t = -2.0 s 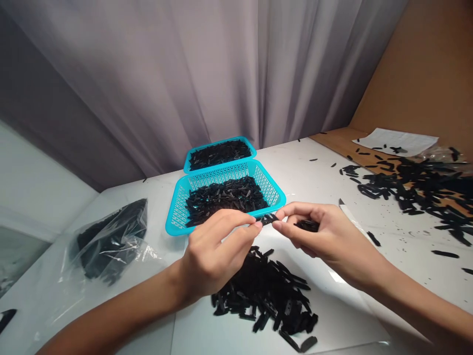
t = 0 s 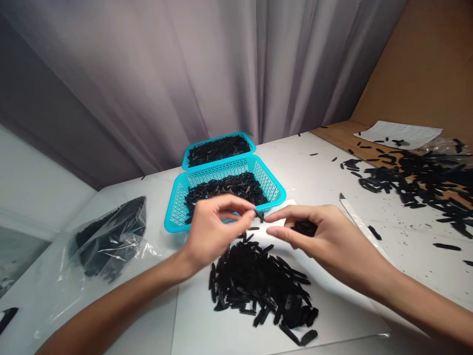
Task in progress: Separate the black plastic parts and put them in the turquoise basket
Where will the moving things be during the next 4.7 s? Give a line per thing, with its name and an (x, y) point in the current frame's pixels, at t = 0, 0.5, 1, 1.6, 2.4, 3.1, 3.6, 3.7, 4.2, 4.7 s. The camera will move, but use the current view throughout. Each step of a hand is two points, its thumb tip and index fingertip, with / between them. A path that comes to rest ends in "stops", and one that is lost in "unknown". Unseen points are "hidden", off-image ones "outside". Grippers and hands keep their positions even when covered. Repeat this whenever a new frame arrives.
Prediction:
handful of black plastic parts: (304, 228) (292, 228) (286, 229) (279, 231) (293, 244) (291, 238) (299, 233) (300, 233) (303, 236) (300, 238)
left hand: (252, 211)/(254, 208) (226, 194)/(229, 193) (251, 216)/(253, 211) (260, 337)/(255, 243) (289, 258)/(287, 244) (267, 223)/(274, 220) (265, 219)/(271, 217) (268, 220)/(272, 218) (244, 195)/(247, 193) (272, 223)/(276, 225)
right hand: (265, 225)/(266, 230) (271, 225)/(265, 228) (266, 227)/(259, 222) (268, 231)/(260, 228) (277, 214)/(270, 218) (273, 215)/(268, 221) (275, 211)/(275, 225) (276, 210)/(277, 228) (276, 209)/(271, 221) (273, 212)/(273, 228)

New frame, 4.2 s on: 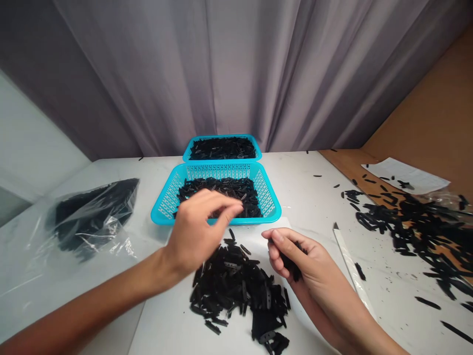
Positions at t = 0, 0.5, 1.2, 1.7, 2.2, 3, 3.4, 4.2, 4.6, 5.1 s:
handful of black plastic parts: (291, 264) (287, 265) (294, 259) (283, 268) (277, 275) (293, 265) (291, 263) (287, 274) (293, 271) (278, 279)
small black plastic part: hidden hidden hidden hidden (266, 255) (261, 239) hidden hidden hidden hidden
left hand: (239, 206)/(243, 205) (261, 242)/(265, 245) (259, 238)/(263, 237) (267, 262)/(277, 243) (263, 255)/(270, 253) (258, 244)/(264, 239) (239, 214)/(244, 192) (253, 241)/(265, 243) (258, 240)/(261, 239) (262, 268)/(273, 261)
right hand: (270, 230)/(261, 238) (265, 232)/(261, 246) (271, 229)/(266, 250) (272, 228)/(260, 252) (269, 232)/(261, 269) (267, 233)/(268, 254) (282, 223)/(261, 234) (262, 234)/(259, 248) (267, 233)/(271, 256) (273, 227)/(245, 256)

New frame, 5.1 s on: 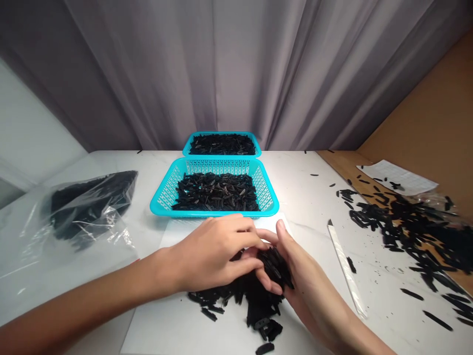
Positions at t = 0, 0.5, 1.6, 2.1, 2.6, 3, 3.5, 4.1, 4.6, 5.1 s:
handful of black plastic parts: (275, 266) (280, 263) (278, 268) (289, 262) (290, 262) (289, 258) (274, 285) (280, 264) (288, 260) (288, 258)
small black plastic part: hidden hidden hidden hidden hidden hidden hidden (262, 248) (256, 236) (261, 228)
left hand: (260, 258)/(270, 252) (253, 236)/(261, 233) (265, 254)/(273, 246) (256, 234)/(259, 236) (255, 227)/(259, 227) (231, 193)/(235, 181) (266, 285)/(270, 280) (257, 250)/(260, 250) (256, 238)/(262, 235) (261, 241)/(261, 225)
right hand: (272, 218)/(243, 246) (262, 223)/(254, 242) (275, 217)/(254, 266) (262, 227)/(258, 237) (265, 225)/(271, 251) (272, 218)/(257, 230) (269, 222)/(238, 275) (261, 225)/(254, 249) (263, 225)/(258, 236) (267, 223)/(265, 243)

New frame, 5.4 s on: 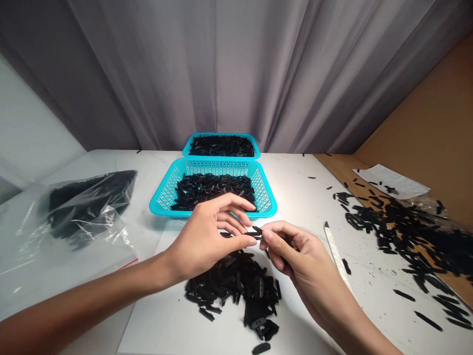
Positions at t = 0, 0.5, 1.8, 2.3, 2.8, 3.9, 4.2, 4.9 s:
handful of black plastic parts: (285, 252) (280, 246) (281, 264) (284, 255) (276, 279) (254, 269) (258, 258) (272, 253)
small black plastic part: (256, 231) (250, 241) (255, 236) hidden hidden hidden hidden hidden
left hand: (260, 244)/(255, 213) (256, 250)/(262, 217) (256, 243)/(264, 224) (226, 192)/(229, 177) (275, 293)/(282, 279) (257, 273)/(258, 271) (251, 235)/(252, 234) (257, 226)/(258, 229)
right hand: (263, 227)/(261, 246) (255, 233)/(256, 251) (258, 228)/(266, 257) (269, 221)/(255, 223) (276, 220)/(245, 227) (265, 223)/(251, 248) (257, 234)/(246, 237) (259, 229)/(256, 241)

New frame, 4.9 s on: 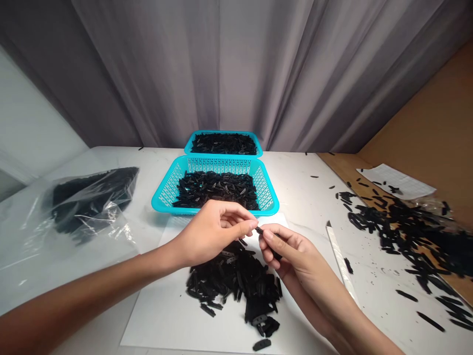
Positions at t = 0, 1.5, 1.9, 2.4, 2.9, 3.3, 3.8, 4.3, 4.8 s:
handful of black plastic parts: (274, 251) (282, 254) (284, 249) (284, 253) (269, 254) (264, 261) (267, 250) (272, 251) (278, 247)
small black plastic part: (259, 230) (251, 222) (257, 233) (259, 231) hidden hidden hidden hidden hidden
left hand: (260, 223)/(260, 227) (248, 225)/(264, 193) (256, 238)/(270, 207) (254, 233)/(268, 214) (266, 265)/(277, 239) (259, 250)/(265, 253) (259, 232)/(264, 235) (256, 226)/(257, 229) (258, 226)/(262, 229)
right hand: (262, 227)/(258, 239) (266, 224)/(257, 226) (266, 229)/(265, 240) (268, 227)/(274, 244) (282, 214)/(259, 218) (272, 222)/(249, 225) (263, 229)/(256, 236) (262, 229)/(260, 241) (266, 228)/(262, 236)

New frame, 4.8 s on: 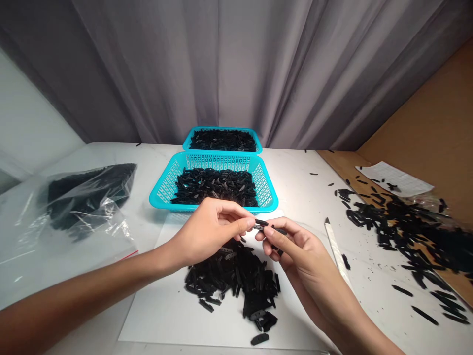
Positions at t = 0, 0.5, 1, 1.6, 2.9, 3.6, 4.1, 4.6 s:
handful of black plastic parts: (277, 243) (280, 236) (276, 236) (269, 243) (270, 245) (273, 240) (267, 244) (262, 248)
left hand: (257, 222)/(260, 225) (258, 228)/(257, 234) (243, 202)/(242, 205) (256, 227)/(265, 226) (249, 222)/(253, 220) (261, 229)/(261, 225) (262, 233)/(263, 231) (250, 220)/(254, 199)
right hand: (265, 224)/(261, 232) (266, 221)/(263, 225) (271, 216)/(262, 223) (264, 218)/(246, 219) (257, 230)/(250, 229) (252, 232)/(255, 246) (248, 237)/(247, 249) (276, 214)/(247, 225)

